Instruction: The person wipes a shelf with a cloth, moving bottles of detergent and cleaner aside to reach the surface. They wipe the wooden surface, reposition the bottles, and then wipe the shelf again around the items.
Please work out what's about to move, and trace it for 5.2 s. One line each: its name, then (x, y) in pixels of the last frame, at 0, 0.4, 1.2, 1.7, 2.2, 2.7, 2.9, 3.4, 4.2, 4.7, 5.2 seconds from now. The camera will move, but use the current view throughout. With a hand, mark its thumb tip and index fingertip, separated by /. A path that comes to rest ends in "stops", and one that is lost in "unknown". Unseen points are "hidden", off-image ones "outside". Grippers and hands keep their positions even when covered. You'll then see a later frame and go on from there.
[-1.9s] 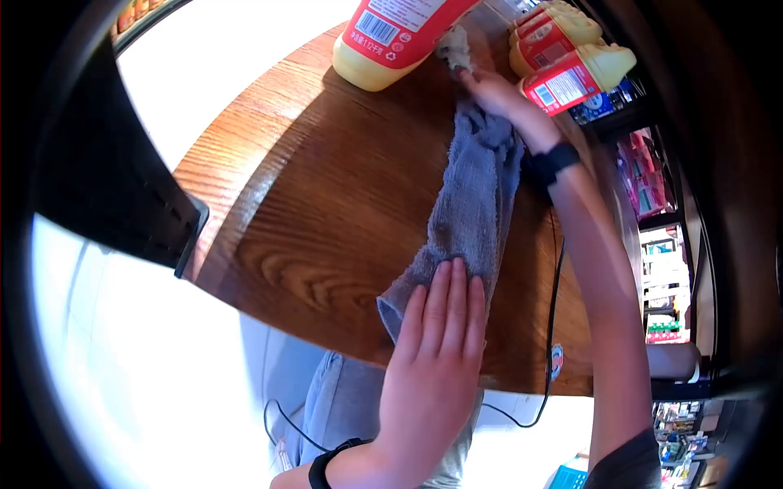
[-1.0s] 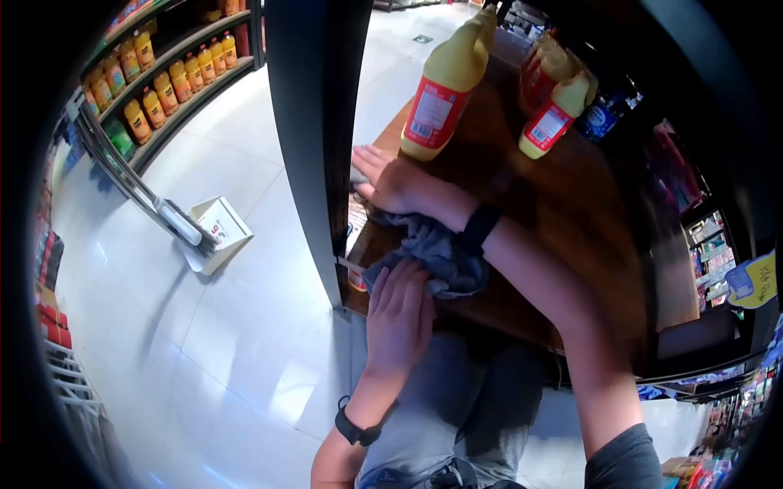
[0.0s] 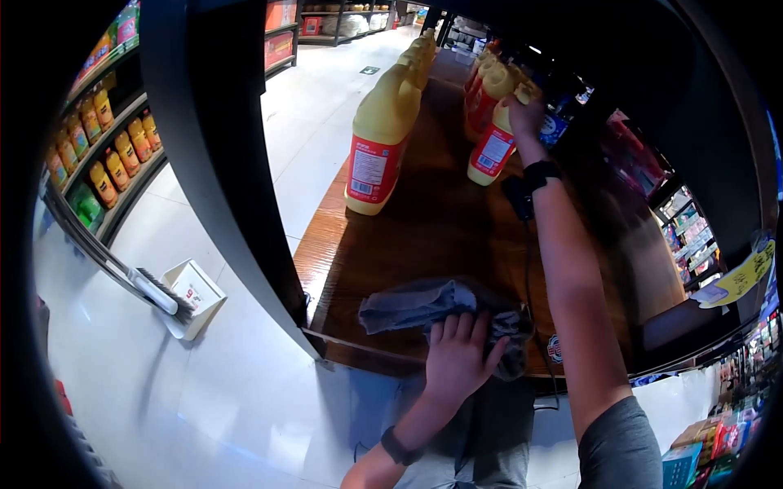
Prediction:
gray cleaning cloth: (440, 308) (454, 324) (419, 333) (440, 370) (433, 333) (474, 267) (453, 235) (531, 244) (444, 269) (530, 288) (578, 339)
yellow detergent jug with red label: (499, 144) (500, 188) (361, 252) (324, 244) (325, 209) stops
left hand: (502, 339)/(482, 312) (515, 360)/(496, 358) (500, 389)/(510, 373) (501, 384)/(499, 371) (474, 368)/(468, 350) (473, 322)/(471, 310) (479, 333)/(470, 292) (537, 343)/(531, 302) (454, 349)/(451, 316) (540, 347)/(548, 321) (542, 377)/(556, 359)
right hand: (504, 93)/(529, 89) (530, 142)/(537, 123) (346, 214)/(355, 174) (296, 217)/(300, 159) (460, 359)/(445, 326) (433, 203)/(427, 199) (426, 162)/(424, 158) (530, 187)/(530, 182) (427, 167)/(427, 156) (581, 234)/(582, 224) (602, 343)/(615, 330)

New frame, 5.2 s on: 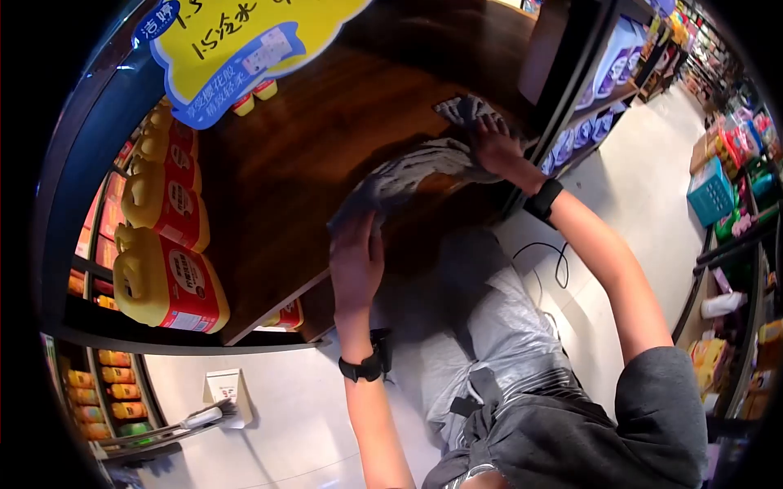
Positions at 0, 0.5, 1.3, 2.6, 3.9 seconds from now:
gray cleaning cloth: (414, 169) (311, 251) (469, 183) (414, 253) (406, 274)
left hand: (375, 237)/(373, 214) (292, 299)/(274, 284) (407, 225)/(389, 204) (376, 291)/(381, 282) (385, 341)/(387, 328)
right hand: (468, 144)/(475, 121) (328, 259)/(319, 234) (506, 155)/(512, 137) (438, 213)/(442, 201) (392, 174)/(391, 170)

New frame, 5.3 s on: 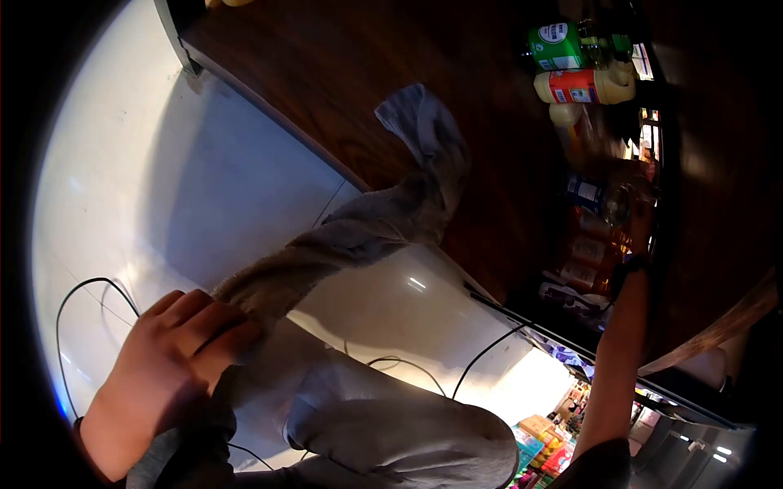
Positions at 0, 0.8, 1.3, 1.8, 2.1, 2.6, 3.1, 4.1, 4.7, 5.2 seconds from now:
gray cleaning cloth: (373, 220) (416, 235) (387, 193) (343, 187) (358, 194) (337, 172) (320, 168) (320, 236) (267, 193) (211, 180)
clear bottle with blue label: (597, 196) (562, 264) (554, 280) stops
green dish soap pump bottle: (569, 46) (569, 46) (569, 46) (569, 46) (569, 46) (567, 50) (569, 53) (377, 12) (365, 18) (365, 18)
left hand: (232, 362)/(248, 333) (272, 351)/(318, 333) (272, 320)/(319, 293) (237, 303)/(276, 287) (234, 317)/(276, 293) (212, 310)/(232, 290) (191, 304)/(212, 276) (196, 384)/(222, 379) (179, 319)/(200, 291) (132, 270)/(148, 247)
right hand: (633, 199)/(634, 195) (612, 263)/(612, 259) (605, 283)/(607, 279) (602, 295)/(614, 284) (619, 238)/(642, 217) (621, 44)/(644, 53) (611, 42)/(619, 44) outside outside outside

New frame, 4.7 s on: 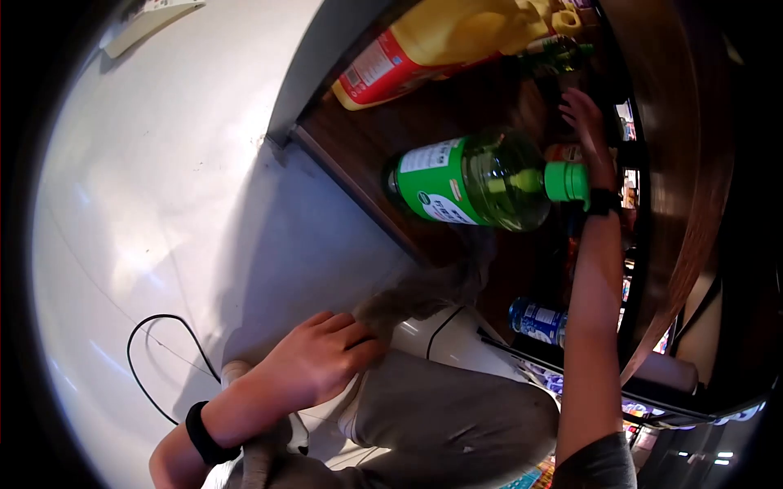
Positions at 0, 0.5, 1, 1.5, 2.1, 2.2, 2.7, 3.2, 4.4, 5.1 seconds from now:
gray cleaning cloth: (431, 291) (399, 282) (354, 279) (332, 283) (344, 280) (347, 276) (383, 284) (477, 279) (533, 383) (560, 358)
green dish soap pump bottle: (551, 56) (551, 56) (551, 56) (554, 62) (559, 69) (559, 70) (548, 92) (573, 219) (533, 260) (505, 208)
left hand: (349, 364)/(382, 345) (292, 331)/(321, 315) (280, 371)/(292, 356) (283, 376)/(295, 353) (282, 378)/(293, 354) (284, 375)/(295, 351) (303, 394)/(319, 374) (415, 306)/(450, 300) (538, 378)/(544, 363) (568, 345)/(572, 329)
right hand: (571, 95)/(567, 89) (569, 92)/(582, 83) (564, 77)/(586, 67) (565, 44)/(592, 43) (579, 43)/(599, 49) (575, 42)/(592, 54) (575, 103)/(581, 114) (588, 219)/(594, 221) (506, 292)/(523, 257) (465, 248)/(513, 237)

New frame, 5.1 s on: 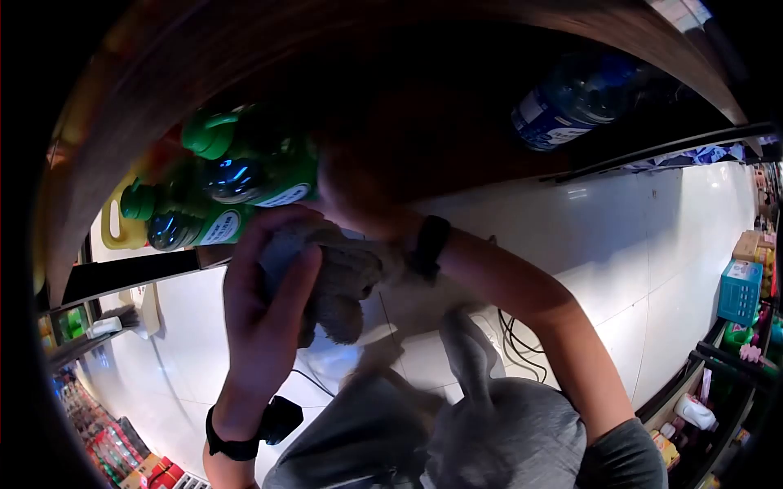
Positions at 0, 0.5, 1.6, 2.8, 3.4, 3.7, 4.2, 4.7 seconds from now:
gray cleaning cloth: (330, 275) (348, 267) (401, 165) (418, 86) (463, 118) (395, 152) (415, 144) (434, 138)
left hand: (310, 248)/(307, 212) (291, 280)/(278, 230) (397, 165)/(374, 147) (375, 96)/(367, 85) (449, 154)/(440, 125) (375, 166)/(364, 144) (399, 114)/(383, 104) (447, 187)/(447, 173)
right hand: (304, 203)/(313, 142) (419, 301)/(419, 287) (344, 131)/(339, 105) (363, 41)/(366, 37) (443, 87)/(454, 84) (321, 125)/(310, 91) unknown

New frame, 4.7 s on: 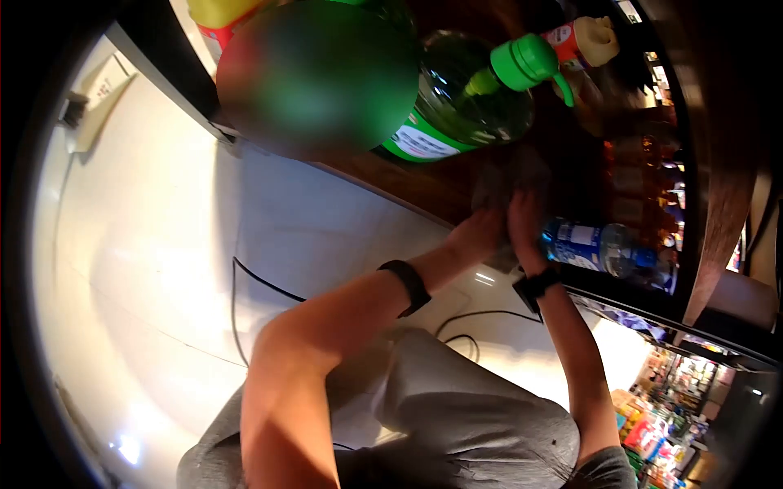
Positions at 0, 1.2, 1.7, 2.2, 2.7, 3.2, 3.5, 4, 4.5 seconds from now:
gray cleaning cloth: (504, 196) (270, 172) (284, 163) (306, 147) (298, 181) (299, 178) (286, 222) (168, 477) hidden
green dish soap pump bottle: (336, 73) (294, 76) (308, 95) (355, 76) (354, 70) (364, 69) (321, 101) (81, 339) hidden
green dish soap pump bottle: (455, 100) (422, 124) (445, 138) (440, 152) (601, 424) hidden hidden hidden hidden
left hand: (489, 238)/(493, 227) (292, 120)/(287, 89) (271, 94)/(255, 45) (380, 1)/outside (385, 19)/outside (411, 3)/outside (299, 62)/(275, 18) unknown
right hand: (516, 189)/(527, 181) (446, 157)/(451, 105) (529, 168)/(567, 118) (453, 184)/(494, 123) unknown

